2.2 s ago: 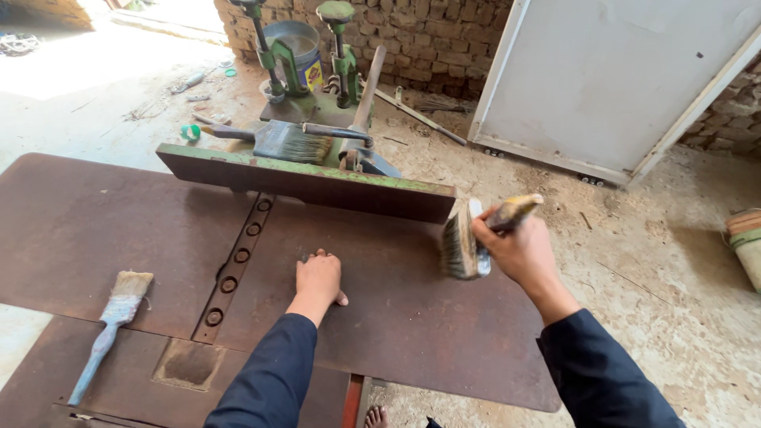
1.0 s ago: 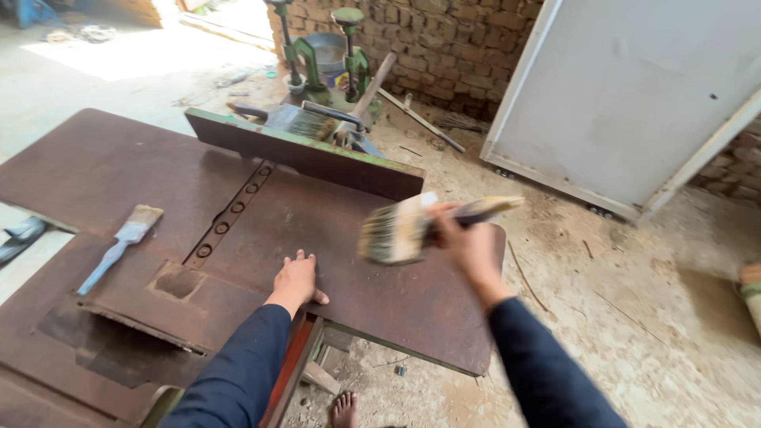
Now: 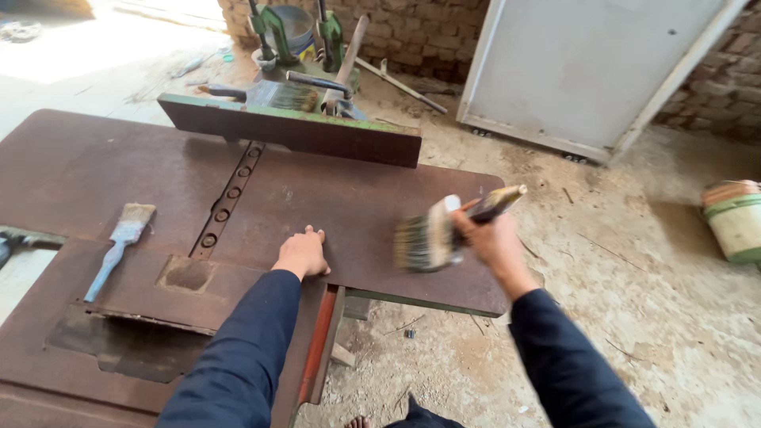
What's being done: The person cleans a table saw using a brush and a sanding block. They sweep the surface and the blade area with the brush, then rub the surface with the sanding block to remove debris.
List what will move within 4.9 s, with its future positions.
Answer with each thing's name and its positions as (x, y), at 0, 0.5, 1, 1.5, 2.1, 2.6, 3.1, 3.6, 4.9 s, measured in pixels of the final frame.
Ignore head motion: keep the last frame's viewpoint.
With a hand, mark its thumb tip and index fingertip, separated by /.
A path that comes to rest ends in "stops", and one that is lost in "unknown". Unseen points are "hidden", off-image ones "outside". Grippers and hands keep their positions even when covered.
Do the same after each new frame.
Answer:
large wide brush with dark and yellow handle: (447, 229) (403, 259) (479, 266) (495, 268) (499, 258) (473, 241) (414, 182) (531, 221) (421, 179)
left hand: (327, 274)/(320, 235) (328, 273)/(323, 242) (391, 275)/(384, 234) (392, 288)/(394, 253) (396, 289)/(396, 245) (426, 292)/(428, 222) (421, 197)/(411, 181) (553, 218)/(539, 221) (432, 165)/(418, 172)
right hand: (456, 214)/(460, 213) (417, 247)/(417, 245) (495, 251)/(501, 250) (522, 255)/(530, 251) (496, 246)/(506, 242) (462, 226)/(478, 218) (489, 239)/(503, 216) (557, 211)/(545, 209) (470, 202)/(471, 196)

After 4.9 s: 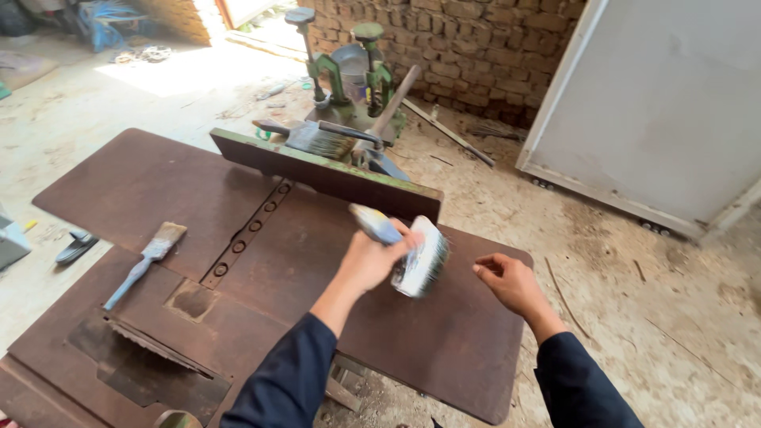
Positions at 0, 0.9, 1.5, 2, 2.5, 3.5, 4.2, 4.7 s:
large wide brush with dark and yellow handle: (410, 250) (366, 233) (382, 237) (406, 239) (444, 217) (499, 215) (563, 222) (496, 264)
left hand: (421, 238)/(411, 240) (382, 254)/(389, 236) (396, 255)/(398, 240) (421, 257)/(416, 242) (471, 227)/(453, 220) (400, 300)/(387, 260) (399, 295)/(387, 259) (399, 326)/(363, 285)
right hand: (477, 271)/(482, 262) (464, 296)/(486, 256) (463, 296)/(488, 263) (465, 293)/(486, 252) (479, 280)/(486, 223) (513, 189)/(522, 195) (540, 227)/(559, 231) (486, 249)/(495, 250)

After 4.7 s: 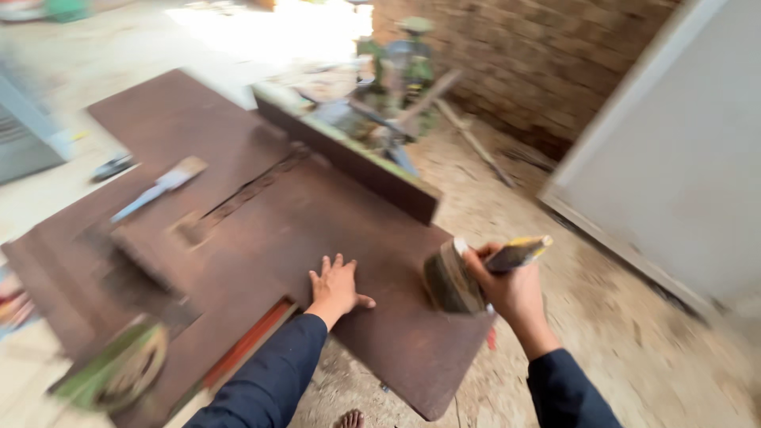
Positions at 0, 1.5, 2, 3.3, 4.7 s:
large wide brush with dark and yellow handle: (470, 273) (153, 336) (9, 290) (46, 242) (13, 225)
left hand: (371, 308)/(351, 262) (189, 359)/(155, 322) (43, 311)/(16, 246) (34, 223)/(37, 220) (6, 209)/(10, 207)
right hand: (464, 256)/(475, 261) (125, 313)/(156, 305) outside (169, 262)/(183, 251) (152, 273)/(156, 245)

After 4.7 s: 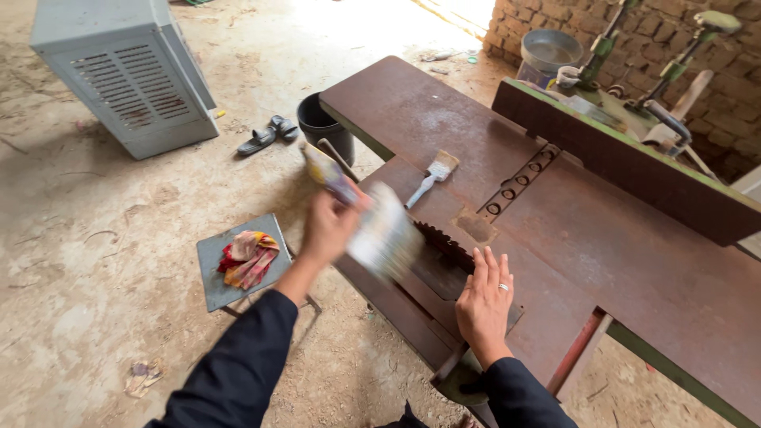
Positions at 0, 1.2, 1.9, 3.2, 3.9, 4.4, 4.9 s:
large wide brush with dark and yellow handle: (369, 216) (376, 210) (319, 180) (335, 219) (521, 229) (552, 235) (600, 220)
left hand: (369, 201)/(363, 198) (377, 195)/(369, 187) (317, 168)/(309, 166) (332, 205)/(324, 195) (501, 246)/(503, 200) (455, 293)/(445, 226) (440, 283)/(436, 251)
right hand: (472, 278)/(478, 249) (442, 266)/(462, 233) (435, 261)/(461, 230) (446, 253)/(465, 233) (503, 234)/(515, 201) (554, 193)/(572, 182) (596, 176)/(615, 182)

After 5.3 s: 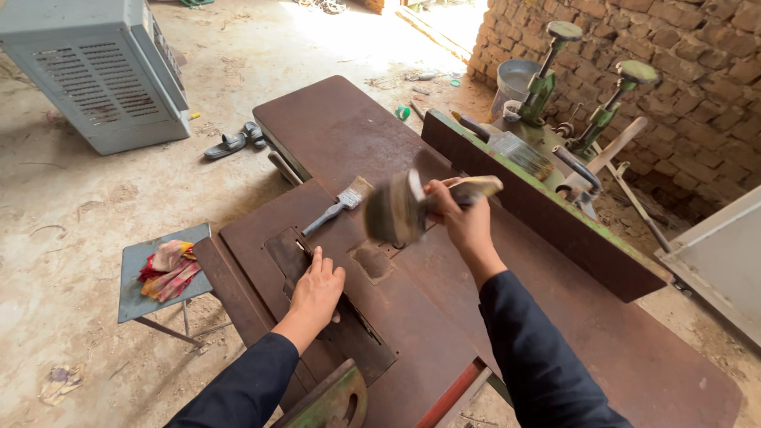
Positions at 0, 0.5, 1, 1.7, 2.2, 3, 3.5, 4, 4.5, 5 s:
large wide brush with dark and yellow handle: (415, 204) (401, 215) (387, 232) (391, 225) (420, 244) (346, 231) (322, 189) (349, 187) (342, 190) (299, 187)
small paintbrush with light blue handle: (340, 206) (340, 206) (340, 206) (357, 196) (446, 257) (458, 307) stops
left hand: (331, 319)/(333, 277) (331, 305)/(334, 275) (334, 319)/(325, 243) (334, 216)/(330, 209) (421, 278)/(420, 282) (351, 205)/(355, 204) (325, 177)/(327, 173) (345, 162)/(347, 161) (355, 167)/(345, 162) (302, 157)/(301, 157)
right hand: (431, 182)/(428, 190) (415, 192)/(415, 197) (396, 202)/(396, 207) (402, 200)/(406, 206) (425, 225)/(437, 236) (344, 219)/(385, 206) (387, 278)/(419, 273) (405, 316)/(435, 294) (409, 318)/(437, 308) (406, 317)/(436, 298)

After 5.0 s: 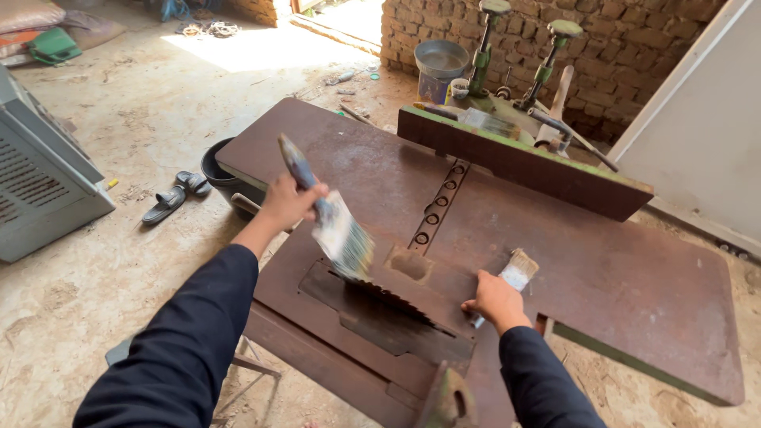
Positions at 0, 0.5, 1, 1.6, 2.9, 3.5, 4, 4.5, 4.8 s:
large wide brush with dark and yellow handle: (328, 219) (318, 218) (322, 226) (267, 211) (273, 183) (252, 183) (291, 183) (436, 195) (421, 195)
left hand: (325, 188)/(319, 188) (320, 198)/(317, 194) (318, 203)/(320, 202) (273, 181)/(262, 181) (285, 172)/(278, 165) (252, 158)/(253, 157) (300, 169)/(292, 154) (382, 193)/(385, 166) (346, 230)/(353, 191)
right hand: (463, 307)/(481, 280) (423, 286)/(449, 275) (417, 295)/(453, 284) (421, 297)/(453, 282) (420, 296)/(450, 281) (423, 294)/(451, 281) (378, 265)/(407, 232) (429, 186)/(440, 188) (409, 179)/(423, 199)

